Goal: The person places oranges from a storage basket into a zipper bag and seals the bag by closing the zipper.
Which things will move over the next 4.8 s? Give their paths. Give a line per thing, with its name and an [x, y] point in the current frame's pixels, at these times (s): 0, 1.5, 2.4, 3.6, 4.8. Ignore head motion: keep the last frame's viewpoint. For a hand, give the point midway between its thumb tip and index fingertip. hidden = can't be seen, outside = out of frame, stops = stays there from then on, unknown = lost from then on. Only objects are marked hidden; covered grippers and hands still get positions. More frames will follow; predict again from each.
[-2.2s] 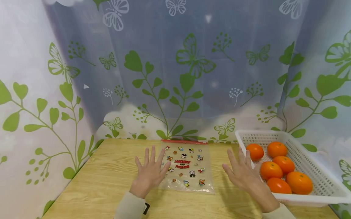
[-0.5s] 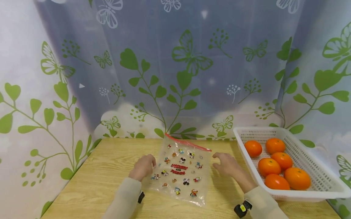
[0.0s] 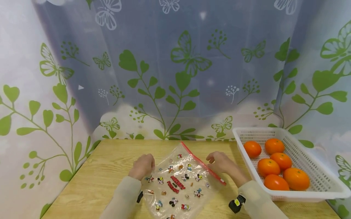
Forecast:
clear cartoon-print bag with red zipper: [179, 182] [174, 182] [169, 182] [176, 165] [174, 162]
left hand: [153, 166] [181, 163] [184, 168] [167, 152] [172, 156]
right hand: [206, 161] [196, 170] [189, 168] [200, 168] [189, 163]

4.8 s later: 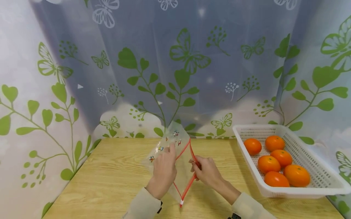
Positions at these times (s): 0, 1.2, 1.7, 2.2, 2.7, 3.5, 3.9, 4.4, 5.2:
clear cartoon-print bag with red zipper: [174, 161] [180, 156] [178, 162] [184, 155] [178, 178] [178, 184] [180, 186] [179, 182] [185, 167]
left hand: [172, 154] [170, 152] [170, 159] [182, 153] [166, 132] [149, 145] [171, 147] [182, 176] [174, 150]
right hand: [189, 161] [207, 171] [197, 164] [199, 161] [198, 167] [210, 158] [205, 157] [205, 157] [203, 165]

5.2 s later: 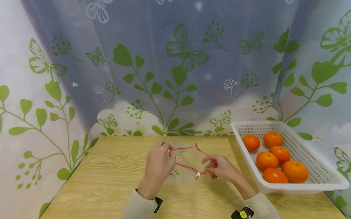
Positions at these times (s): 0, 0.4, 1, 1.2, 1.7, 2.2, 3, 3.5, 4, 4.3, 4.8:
clear cartoon-print bag with red zipper: [183, 165] [185, 175] [183, 176] [184, 176] [186, 178] [186, 177] [185, 174] stops
left hand: [173, 149] [183, 157] [189, 155] [191, 158] [194, 162] [192, 158] [189, 155] stops
right hand: [202, 163] [201, 163] [202, 163] [203, 162] [204, 162] [215, 148] [237, 149] [255, 160] [262, 163] [264, 164] [267, 169]

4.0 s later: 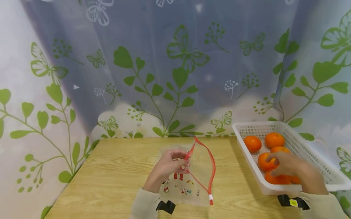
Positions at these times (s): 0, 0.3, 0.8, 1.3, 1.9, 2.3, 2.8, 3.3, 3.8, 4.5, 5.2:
orange: [277, 178] [277, 178] [277, 178] [277, 177] [274, 174] [273, 172] [263, 157] [253, 144] [242, 133] [232, 140] [226, 146]
right hand: [264, 164] [266, 165] [269, 170] [267, 172] [262, 169] [262, 164] [257, 153] [248, 140] [240, 130] [230, 136] [223, 143]

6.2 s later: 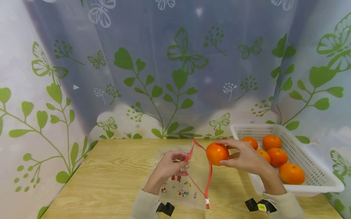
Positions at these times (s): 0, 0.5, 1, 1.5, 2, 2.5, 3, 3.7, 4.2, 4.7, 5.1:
clear cartoon-print bag with red zipper: [184, 178] [184, 178] [184, 178] [184, 178] [184, 177] [185, 176] [184, 176] [182, 172] [181, 171] stops
orange: [217, 154] [212, 157] [206, 163] [204, 165] [203, 165] [203, 166] [185, 177] [182, 173] [181, 174] [184, 176] [181, 175]
left hand: [189, 158] [190, 158] [190, 157] [190, 157] [189, 157] [189, 157] [187, 155] [179, 148] [176, 146] [180, 151] [177, 147]
right hand: [215, 151] [210, 154] [204, 159] [201, 162] [201, 162] [201, 163] [203, 159] [206, 156] [206, 158] [208, 153] [212, 149]

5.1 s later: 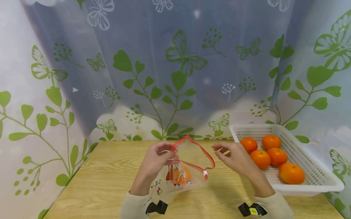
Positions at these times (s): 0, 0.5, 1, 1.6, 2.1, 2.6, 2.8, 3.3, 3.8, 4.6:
clear cartoon-print bag with red zipper: [181, 170] [181, 170] [185, 172] [189, 174] stops
orange: [180, 176] [169, 183] [165, 190] [168, 192] stops
left hand: [177, 148] [176, 146] [184, 149] [190, 151] [191, 152] [190, 150] [192, 150] stops
right hand: [212, 149] [217, 148] [226, 148] [233, 149] [238, 153] [246, 152] [249, 152] [253, 152] stops

